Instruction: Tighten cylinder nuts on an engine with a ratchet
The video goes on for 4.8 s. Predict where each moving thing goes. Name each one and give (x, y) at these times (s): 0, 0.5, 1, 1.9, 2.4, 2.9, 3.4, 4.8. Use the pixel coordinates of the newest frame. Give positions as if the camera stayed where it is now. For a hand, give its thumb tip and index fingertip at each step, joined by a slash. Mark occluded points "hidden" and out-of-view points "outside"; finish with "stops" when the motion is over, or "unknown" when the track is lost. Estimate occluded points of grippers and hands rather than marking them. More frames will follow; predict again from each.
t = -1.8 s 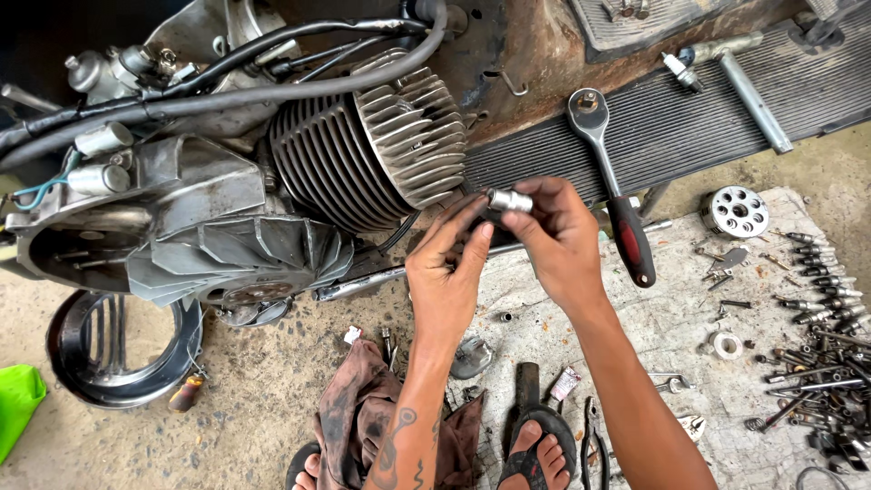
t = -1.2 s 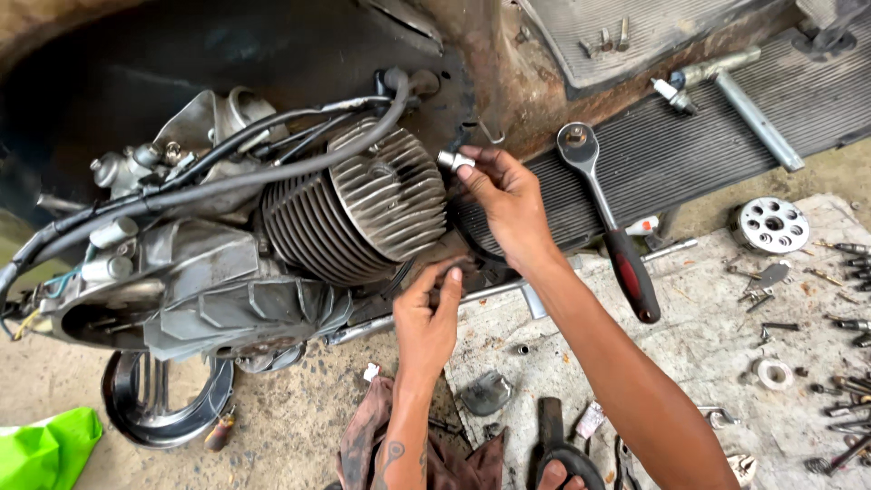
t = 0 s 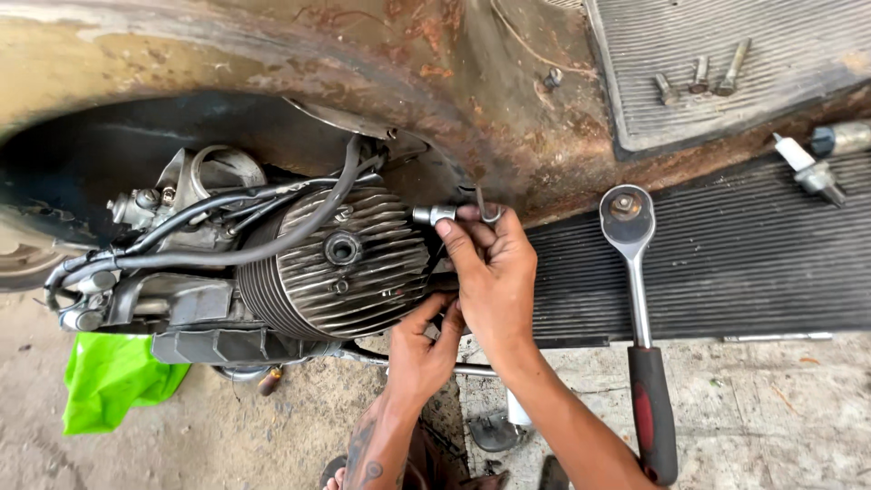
short chrome socket: (434, 215) (429, 213) (423, 213) (397, 221) hidden hidden hidden hidden
left hand: (458, 305)/(472, 305) (456, 307)/(467, 309) (462, 312)/(469, 318) (445, 341)/(451, 329) (450, 384)/(465, 352) (369, 276)/(397, 251) (361, 239)/(401, 253) (257, 254)/(296, 286)
right hand: (445, 225)/(458, 220) (442, 225)/(451, 220) (437, 225)/(446, 218) (397, 224)/(408, 194) (400, 187)/(434, 193) (412, 191)/(456, 189) (472, 182)/(481, 178) (431, 210)/(436, 210)

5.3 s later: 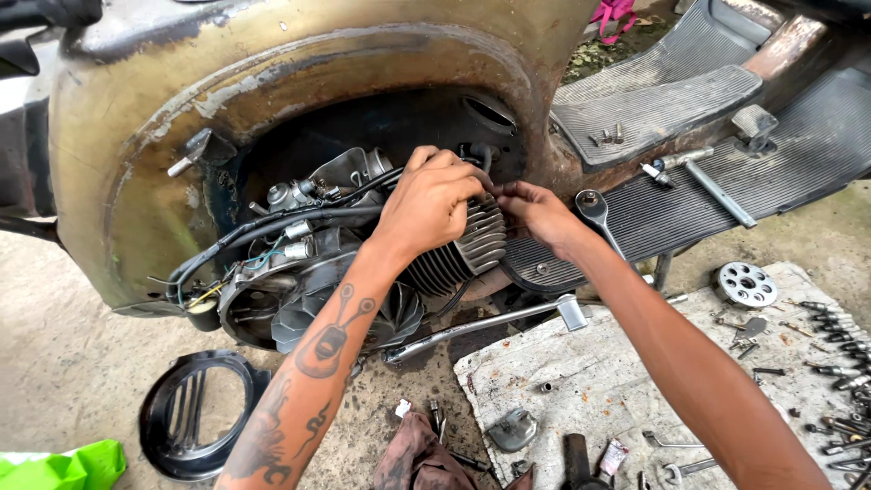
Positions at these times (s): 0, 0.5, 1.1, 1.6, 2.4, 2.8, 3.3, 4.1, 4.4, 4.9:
right hand: (497, 196)/(492, 193) (487, 191)/(489, 214) (492, 204)/(484, 199) (497, 189)/(492, 205) (495, 188)/(501, 229) (494, 199)/(492, 209) (494, 190)/(494, 218) (495, 207)/(491, 196) (497, 204)/(485, 198) (492, 189)/(495, 216)

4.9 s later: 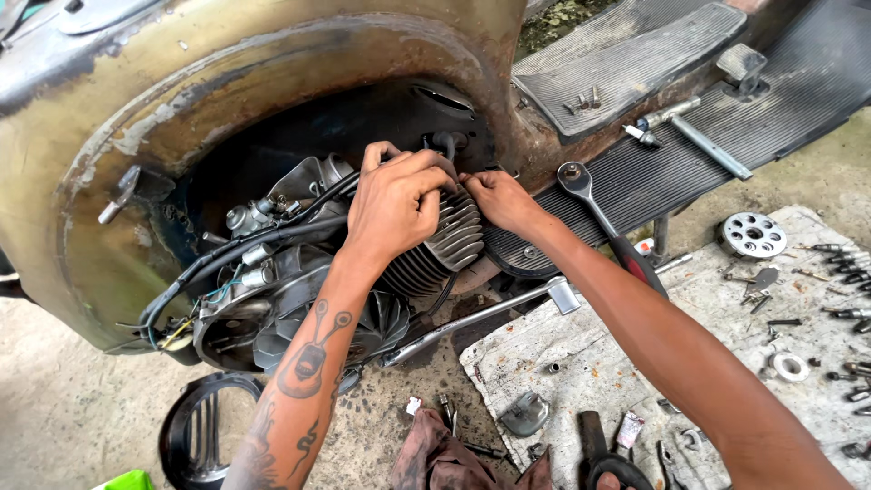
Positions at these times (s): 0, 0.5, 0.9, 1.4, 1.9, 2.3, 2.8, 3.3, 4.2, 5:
right hand: (465, 177)/(473, 203) (474, 195)/(460, 180) (469, 189)/(470, 197) (470, 190)/(468, 200) (474, 200)/(459, 188) (472, 188)/(468, 203) (464, 186)/(460, 191) (464, 180)/(471, 205) (468, 188)/(470, 204) (471, 197)/(462, 195)

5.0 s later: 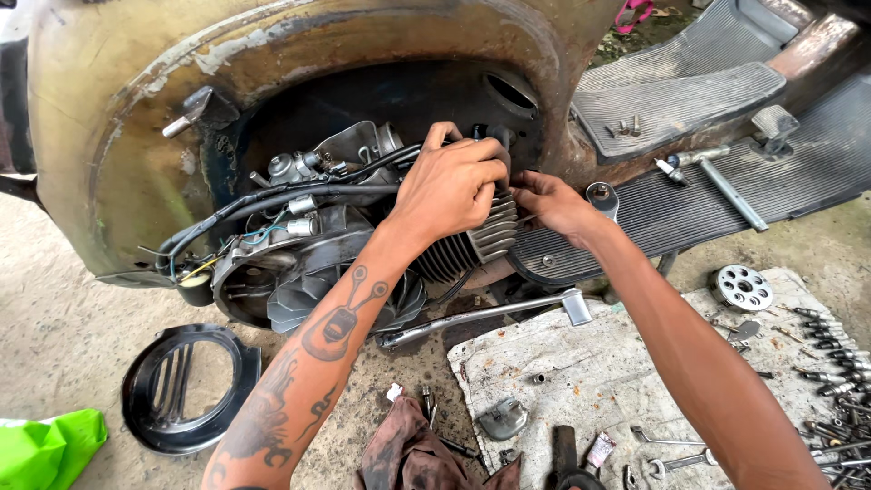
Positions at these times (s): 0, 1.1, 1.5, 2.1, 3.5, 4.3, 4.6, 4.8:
short chrome socket: hidden hidden hidden hidden hidden (499, 380) (487, 356) (485, 353)
stepped steel socket: (538, 378) (538, 378) (538, 378) (538, 378) (538, 378) (542, 379) (504, 369) (506, 364)
left hand: (482, 172)/(498, 185) (488, 171)/(500, 187) (492, 169)/(504, 184) (495, 171)/(504, 189) (504, 247)/(501, 249) (503, 389)/(504, 382) (488, 361)/(487, 352) (487, 360)/(487, 346)

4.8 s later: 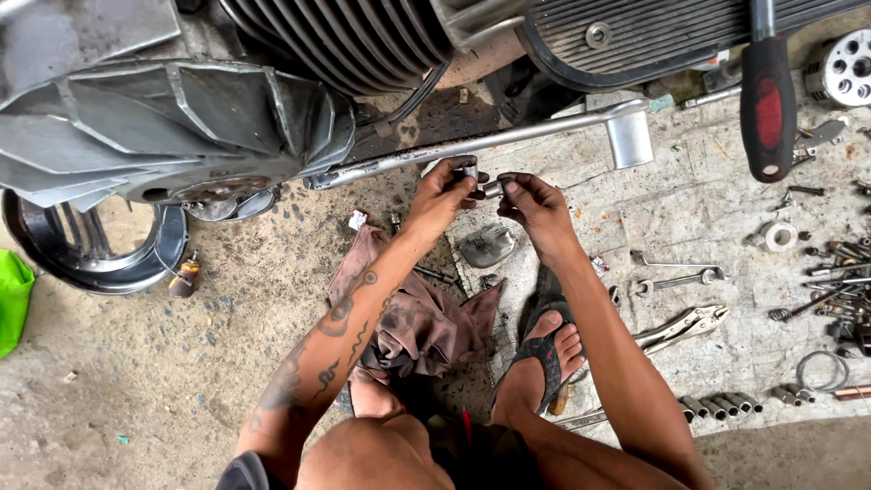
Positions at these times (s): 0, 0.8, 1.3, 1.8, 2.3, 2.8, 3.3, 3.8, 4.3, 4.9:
ratchet wrench with black and red handle: (764, 34) (764, 34) (764, 34) (764, 34) (764, 34) outside outside (757, 227) (684, 260) (672, 291)
short chrome socket: (465, 173) (481, 199) (504, 217) (679, 71) outside stops
stepped steel socket: (493, 189) (510, 213) (523, 235) (607, 283) (752, 135) (687, 65) outside (685, 115) (724, 129) (707, 179)
left hand: (468, 184)/(469, 163) (494, 207)/(501, 186) (510, 230)/(521, 206) (675, 111)/(689, 60) (724, 6)/outside (708, 101)/(717, 47) outside (744, 46)/(740, 39) (742, 119)/(719, 93) (801, 211)/(796, 149)
right hand: (505, 187)/(500, 179) (523, 188)/(523, 205) (527, 197)/(521, 227) (628, 253)/(602, 257) (788, 127)/(771, 115) (757, 54)/(823, 31) (798, 183)/(800, 161) (742, 209)/(707, 174) (803, 187)/(690, 203) (795, 195)/(692, 240)

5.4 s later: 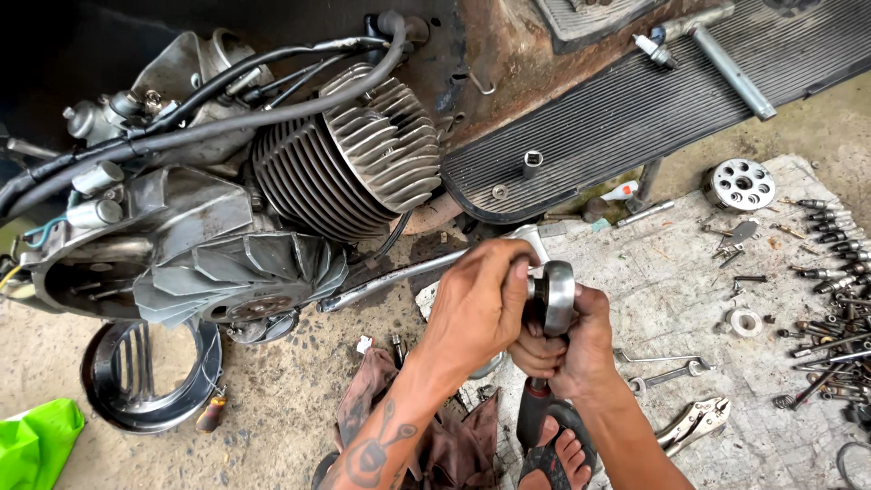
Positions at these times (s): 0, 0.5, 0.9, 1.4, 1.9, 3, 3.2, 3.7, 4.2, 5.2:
ratchet wrench with black and red handle: (542, 361) (528, 340) (529, 269) (490, 217) (494, 241) (490, 232) (481, 216) (465, 214) (454, 199) (445, 209)
stepped steel socket: (531, 283) (498, 257) (481, 166) (420, 132) (464, 133) (448, 129) (435, 119) (419, 141) (406, 133) (405, 137)
left hand: (520, 259)/(531, 255) (498, 243)/(494, 227) (478, 222)/(463, 197) (492, 262)/(502, 259) (497, 268)/(501, 273) (488, 249)/(507, 257) (471, 234)/(478, 206) (469, 251)/(468, 253) (405, 260)/(421, 246) (446, 292)/(458, 274)
right hand: (582, 290)/(535, 331) (543, 293)/(513, 264) (533, 217)/(535, 169) (462, 158)/(456, 115) (514, 183)/(503, 167) (491, 176)/(506, 106) (488, 157)/(486, 95) (451, 166)/(453, 113) (435, 163)/(429, 155) (433, 175)/(433, 178)

